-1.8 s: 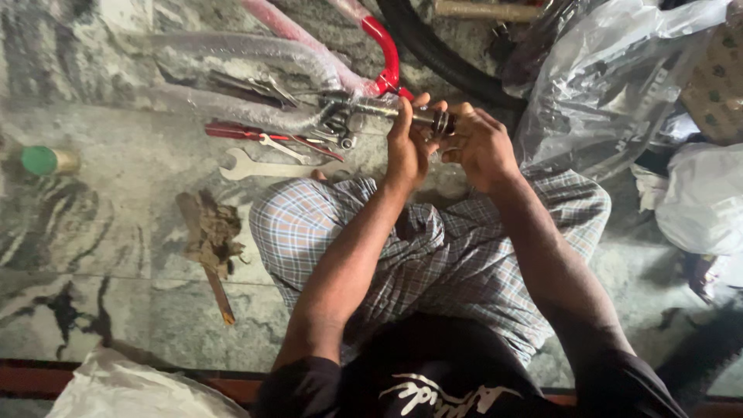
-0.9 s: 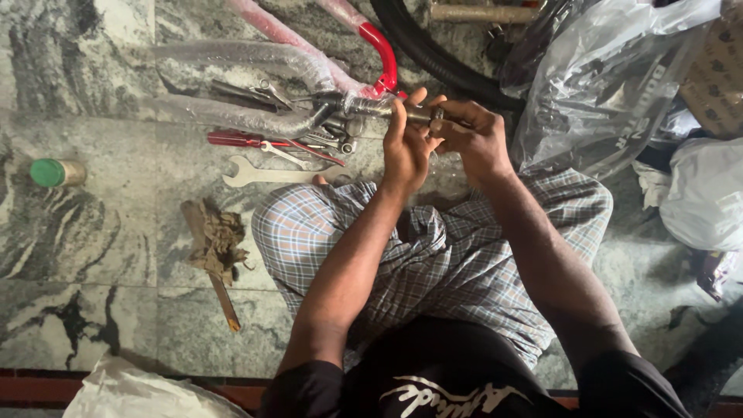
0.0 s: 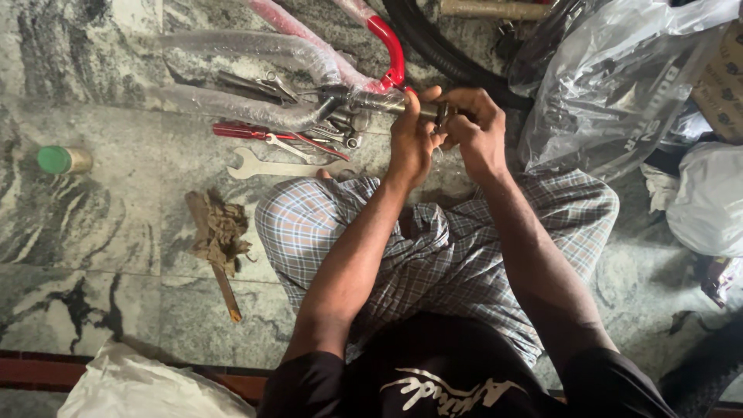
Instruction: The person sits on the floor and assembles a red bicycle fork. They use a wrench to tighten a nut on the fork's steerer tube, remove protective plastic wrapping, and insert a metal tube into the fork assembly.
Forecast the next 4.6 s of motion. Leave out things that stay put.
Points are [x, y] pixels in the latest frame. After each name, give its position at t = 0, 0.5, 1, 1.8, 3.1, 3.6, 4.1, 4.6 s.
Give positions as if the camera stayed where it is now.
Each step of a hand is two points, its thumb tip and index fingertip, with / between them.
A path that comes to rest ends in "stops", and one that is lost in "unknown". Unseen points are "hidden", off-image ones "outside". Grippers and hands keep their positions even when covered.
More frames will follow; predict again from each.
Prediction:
black bicycle fork with bubble-wrapped legs: [333, 100] [330, 96] [334, 100] [337, 100] [336, 100] [338, 101] [347, 106] [344, 107]
small metal headset locknut: [447, 115] [458, 117] [428, 134] [424, 142] [423, 136] [423, 139] hidden hidden
left hand: [405, 97]/[437, 90] [399, 95]/[441, 82] [411, 90]/[437, 101] [431, 102]/[430, 122] [425, 105]/[427, 114] [431, 104]/[427, 112] [403, 108]/[409, 112] [407, 103]/[407, 104]
right hand: [457, 120]/[449, 98] [482, 112]/[469, 98] [440, 125]/[432, 106] [451, 121]/[448, 112] [453, 117]/[446, 109] [463, 116]/[459, 92] [433, 114]/[433, 85] [453, 97]/[447, 103]

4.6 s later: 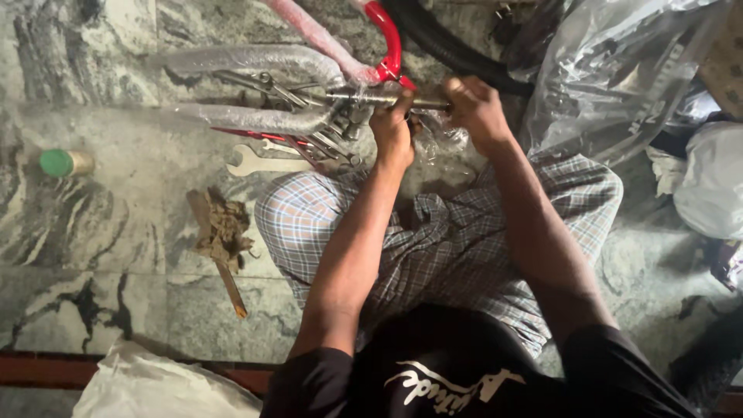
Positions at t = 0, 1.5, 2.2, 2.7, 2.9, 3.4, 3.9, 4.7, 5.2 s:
small metal headset locknut: hidden [414, 125] [414, 124] [412, 119] [412, 120] [412, 119] [413, 120] [418, 133] [445, 129]
black threaded headset ring: [452, 107] [454, 107] [459, 108] [468, 104] [465, 109] [467, 107] [469, 108] [422, 136] [436, 144]
left hand: [407, 93]/[407, 94] [398, 82]/[411, 93] [391, 82]/[408, 93] [394, 82]/[412, 93] [393, 83]/[411, 94] [391, 82]/[409, 92] [391, 81]/[412, 94] [383, 81]/[410, 85] [384, 87]/[410, 91]
right hand: [454, 85]/[448, 91] [460, 104]/[456, 88] [469, 101]/[459, 91] [471, 106]/[462, 78] [468, 103]/[459, 88] [466, 109]/[461, 91] [470, 94]/[460, 96] [423, 111]/[411, 102] [431, 131]/[433, 116]

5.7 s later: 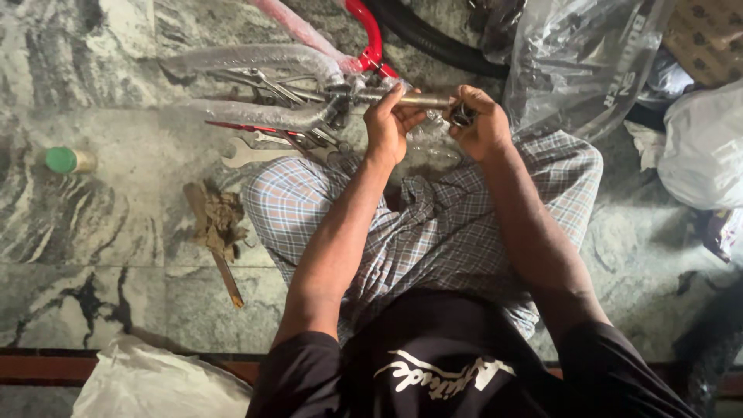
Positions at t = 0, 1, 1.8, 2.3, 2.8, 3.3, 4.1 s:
black bicycle fork with bubble-wrapped legs: [340, 93] [333, 93] [312, 86] [325, 79] [324, 85] [345, 87] [309, 59]
large flat double-ended wrench: [279, 156] [279, 156] [279, 156] [279, 156] [279, 156] [279, 156] [322, 155]
small metal headset locknut: [460, 115] hidden [444, 96] stops
black threaded headset ring: [466, 115] [461, 92] stops
piece of clear plastic wrap: [392, 86] [389, 82] [412, 87] [437, 139] [440, 117] hidden hidden
left hand: [396, 89]/[405, 88] [390, 80]/[402, 85] [340, 77]/[367, 72] [346, 70]/[374, 67] [359, 70]/[371, 71] [404, 84]/[405, 103] [332, 71]/[304, 19]
right hand: [467, 92]/[462, 96] [404, 109]/[401, 73] [441, 115]/[438, 113] [454, 107]/[424, 131] [452, 153]/[424, 147] [432, 88]/[432, 81] [346, 162]/[336, 157]

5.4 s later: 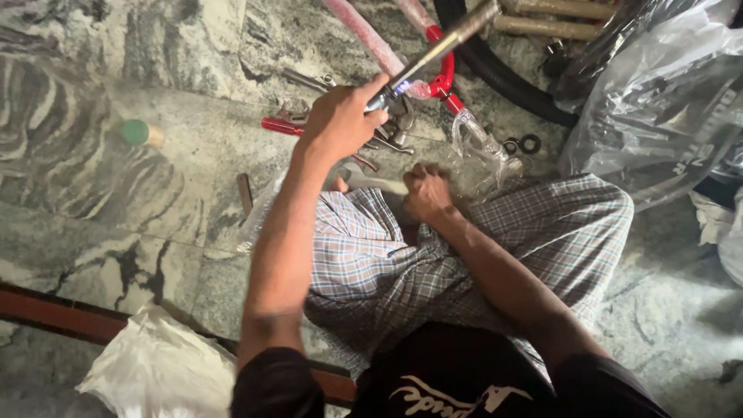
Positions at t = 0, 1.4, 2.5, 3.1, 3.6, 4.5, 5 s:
black bicycle fork with bubble-wrapped legs: [369, 110] [395, 157] [419, 160] [417, 163] [443, 165] [441, 171] [438, 182]
large flat double-ended wrench: [395, 187] [520, 140] [502, 144] [490, 145] [515, 127] [540, 145] [527, 169]
left hand: [383, 116]/[383, 74] [370, 128]/[410, 133] [412, 126]/[440, 129] [407, 129]/[432, 132] [420, 123]/[450, 153] [409, 142]/[438, 155] [419, 146]/[426, 161]
right hand: [408, 194]/[405, 180] [506, 135]/[504, 126] [509, 144]/[508, 119] [501, 149]/[487, 132] [520, 128]/[509, 130] [533, 158]/[530, 136] [505, 166]/[500, 165]

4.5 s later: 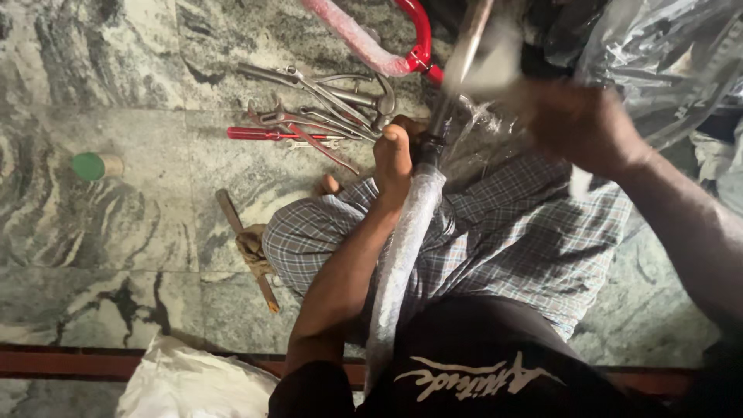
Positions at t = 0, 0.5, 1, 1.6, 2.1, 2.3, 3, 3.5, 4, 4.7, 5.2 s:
black bicycle fork with bubble-wrapped legs: [431, 157] [429, 167] [433, 162] [475, 163] [468, 172] [457, 172] [416, 153] [460, 177] [460, 184] [447, 177] [416, 179]
large flat double-ended wrench: [536, 116] [527, 145] [502, 133] [538, 127] [542, 126] [558, 129] [525, 143] [557, 128] [552, 141] [522, 162] [519, 131]
left hand: [392, 133]/[425, 138] [403, 134]/[412, 146] [422, 128]/[437, 145] [486, 117]/[481, 132] [404, 143]/[482, 140] [400, 130]/[482, 154] [376, 130]/[419, 158] [431, 170]/[451, 157] [432, 174]/[452, 159] [418, 163]/[429, 168] [367, 166]/[412, 177]
right hand: [528, 127]/[520, 102] [501, 144]/[493, 140] [505, 126]/[499, 117] [532, 130]/[513, 93] [552, 118]/[512, 109] [568, 128]/[534, 115] [526, 136]/[511, 100] [549, 131]/[525, 123] [563, 143]/[511, 160] [514, 155]/[502, 158] [512, 131]/[502, 125]

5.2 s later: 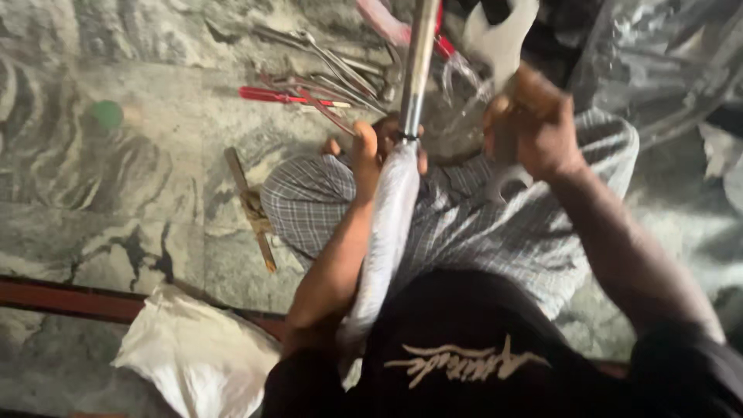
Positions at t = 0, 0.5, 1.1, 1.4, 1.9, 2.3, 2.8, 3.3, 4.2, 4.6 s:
black bicycle fork with bubble-wrapped legs: [405, 152] [383, 151] [386, 167] [399, 172] [402, 183] [410, 197] [399, 137] [407, 139] [407, 149] [435, 158]
large flat double-ended wrench: [506, 104] [462, 118] [501, 93] [500, 91] [474, 129] [489, 123] [484, 116] [481, 120] [483, 137] [482, 106]
left hand: [358, 137]/[402, 149] [334, 119]/[404, 124] [339, 132]/[413, 131] [353, 134]/[422, 138] [364, 138]/[434, 145] [399, 156]/[446, 170] [399, 164]/[400, 123] [405, 163]/[409, 115] [408, 173]/[405, 126] [407, 152]/[418, 142]
right hand: [498, 105]/[490, 99] [459, 122]/[452, 120] [481, 101]/[474, 103] [478, 107]/[471, 109] [471, 131]/[465, 116] [488, 113]/[483, 94] [480, 116]/[476, 100] [485, 116]/[475, 117] [519, 116]/[485, 114] [478, 94]/[465, 88]

